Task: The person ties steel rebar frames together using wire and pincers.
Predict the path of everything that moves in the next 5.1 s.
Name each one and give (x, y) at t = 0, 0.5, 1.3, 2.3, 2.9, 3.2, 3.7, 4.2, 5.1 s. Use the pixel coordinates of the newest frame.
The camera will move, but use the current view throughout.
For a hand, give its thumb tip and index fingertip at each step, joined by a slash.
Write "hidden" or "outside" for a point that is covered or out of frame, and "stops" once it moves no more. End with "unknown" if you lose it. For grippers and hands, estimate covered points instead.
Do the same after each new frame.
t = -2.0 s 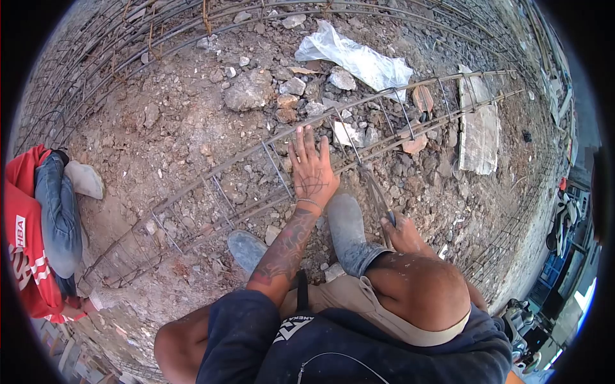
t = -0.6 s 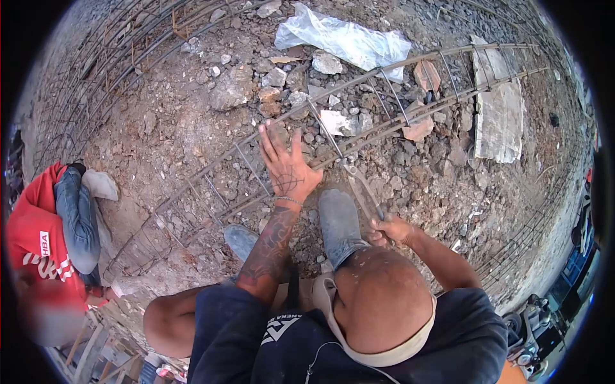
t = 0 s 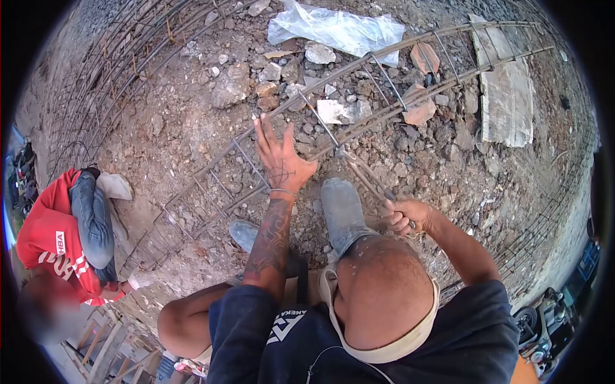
long steel pincers: (367, 178) (375, 168) (386, 163) (376, 172) (379, 175) (382, 163) (375, 182) (372, 177) (380, 157)
left hand: (316, 152)/(292, 126) (315, 151)/(291, 125) (376, 142)/(388, 151) (374, 146)/(377, 157) (374, 147)/(380, 155) (371, 139)/(378, 153) (315, 157)/(276, 108) (313, 156)/(273, 103) (340, 131)/(331, 134)
right hand: (381, 201)/(390, 211) (387, 207)/(396, 210) (402, 184)/(419, 181) (392, 207)/(397, 187) (390, 192)/(396, 180) (393, 174)/(397, 165) (390, 208)/(399, 209) (395, 207)/(399, 206) (407, 164)/(411, 155)

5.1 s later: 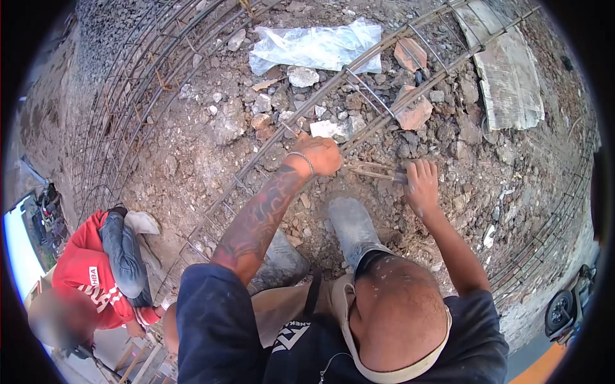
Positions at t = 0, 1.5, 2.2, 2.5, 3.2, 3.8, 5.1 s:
long steel pincers: (378, 172) (373, 179) (373, 179) (373, 179) (373, 179) (373, 179) (360, 196)
left hand: (331, 153)/(323, 158) (335, 170)/(333, 167) (325, 189)/(327, 181) (324, 177)/(323, 173) (322, 177)/(318, 169) (312, 191)/(309, 176) (301, 159)/(258, 164)
right hand: (408, 173)/(410, 164) (368, 161)/(370, 135) (337, 175)/(332, 181) (331, 180)/(332, 181) (327, 173)/(326, 179) (332, 183)/(335, 176) (386, 205)/(384, 193)

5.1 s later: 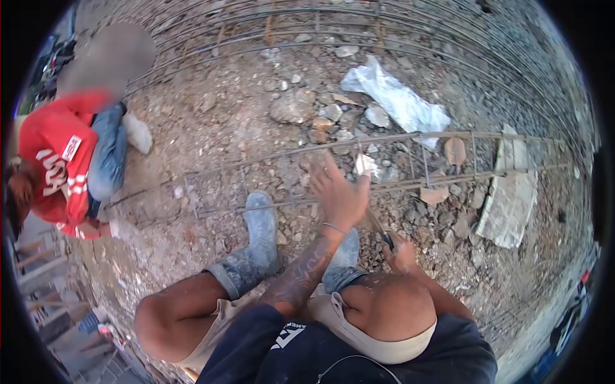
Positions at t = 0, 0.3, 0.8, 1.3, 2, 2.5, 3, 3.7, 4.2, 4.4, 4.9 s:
long steel pincers: (379, 228) (417, 272) (422, 246) (444, 224) (451, 226) (443, 217) (456, 207) (445, 220) (459, 200) (458, 196) (444, 211)
left hand: (363, 176)/(323, 157) (519, 255)/(528, 216) (403, 198)/(405, 181) (449, 199)/(445, 207) (450, 201)/(451, 213) (440, 199)/(443, 204) (450, 196)/(448, 198) (442, 213)/(437, 217) (459, 192)/(465, 199) (459, 190)/(465, 191) (447, 222)/(440, 218)
right hand: (386, 247)/(388, 237) (407, 284)/(413, 273) (434, 264)/(434, 252) (447, 236)/(450, 228) (450, 235)/(455, 242) (440, 233)/(447, 229) (451, 223)/(455, 216) (434, 237)/(435, 231) (471, 214)/(477, 218) (470, 203)/(473, 197) (443, 231)/(447, 222)

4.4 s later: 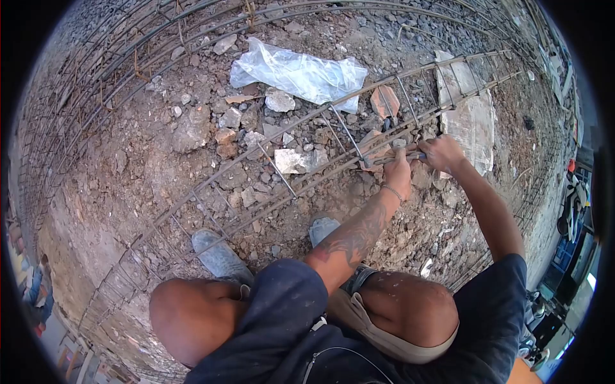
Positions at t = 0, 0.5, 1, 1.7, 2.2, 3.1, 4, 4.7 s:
long steel pincers: (402, 157) (391, 178) (401, 159) (433, 172) (433, 172) (433, 172) (433, 172) (416, 171)
left hand: (402, 147)/(410, 144) (400, 184)/(392, 182) (352, 144)/(346, 142) (359, 152)/(353, 150) (366, 150)/(360, 144) (359, 165)/(358, 157) (361, 157)/(352, 159) (341, 160)/(336, 148)
right hand: (421, 155)/(422, 147) (400, 193)/(402, 181) (416, 162)/(417, 151) (396, 185)/(404, 171) (385, 152)/(384, 136) (371, 171)/(364, 174) (359, 183)/(366, 176) (397, 180)/(405, 158)

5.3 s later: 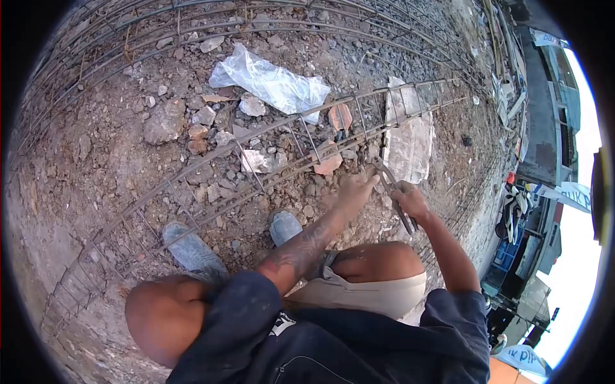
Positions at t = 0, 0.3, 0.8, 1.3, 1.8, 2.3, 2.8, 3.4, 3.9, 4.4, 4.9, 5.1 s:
long steel pincers: (395, 195) (382, 175) (392, 166) (389, 158) (384, 153) (382, 148) (378, 166) (381, 167) (381, 167) (381, 167) (381, 167) (373, 165)
left hand: (372, 181)/(364, 178) (386, 155)/(383, 166) (389, 147)/(390, 159) (387, 150)/(393, 158) (388, 148)/(389, 150) (363, 135)/(358, 131) (365, 135)/(360, 132) (366, 147)/(371, 142) (359, 147)/(354, 148) (356, 139)/(355, 144) (363, 170)/(358, 163) (341, 195)/(338, 181)
right hand: (390, 191)/(393, 193) (387, 173)/(389, 171) (396, 166)/(396, 161) (396, 171)/(403, 175) (391, 155)/(394, 150) (392, 154)/(396, 147) (380, 178)/(390, 163) (373, 150)/(368, 149) (355, 152)/(356, 154) (365, 143)/(359, 145) (365, 166)/(372, 157) (372, 175)/(383, 157)

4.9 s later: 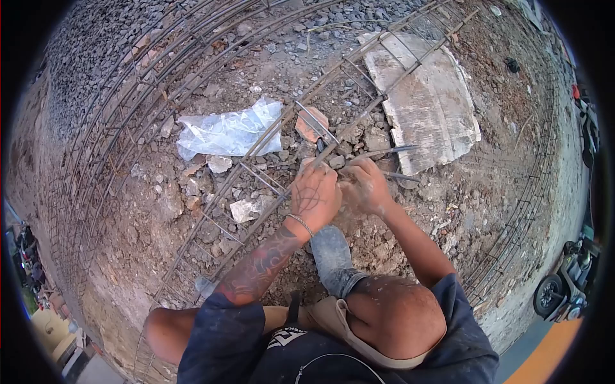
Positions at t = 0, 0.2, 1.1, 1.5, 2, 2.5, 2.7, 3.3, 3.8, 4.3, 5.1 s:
long steel pincers: (383, 163) (374, 164) (248, 181) (239, 142) (216, 126) (240, 118) (267, 114) (249, 141) (241, 115) (235, 131) (276, 127)
left hand: (337, 188)/(326, 183) (329, 223)/(320, 209) (249, 171)/(230, 150) (246, 146)/(212, 127) (229, 122)/(216, 125) (241, 122)/(239, 121) (261, 120)/(265, 120) (250, 154)/(252, 155) (235, 130)/(241, 116) (239, 129)/(239, 125) (250, 127)/(258, 123)
right hand: (347, 178)/(351, 163) (381, 175)/(385, 146) (221, 172)/(243, 159) (219, 131)/(234, 121) (206, 125)/(191, 112) (232, 109)/(236, 92) (270, 112)/(276, 96) (234, 127)/(260, 109) (217, 105)/(231, 89) (218, 126)/(204, 112) (294, 114)/(285, 103)

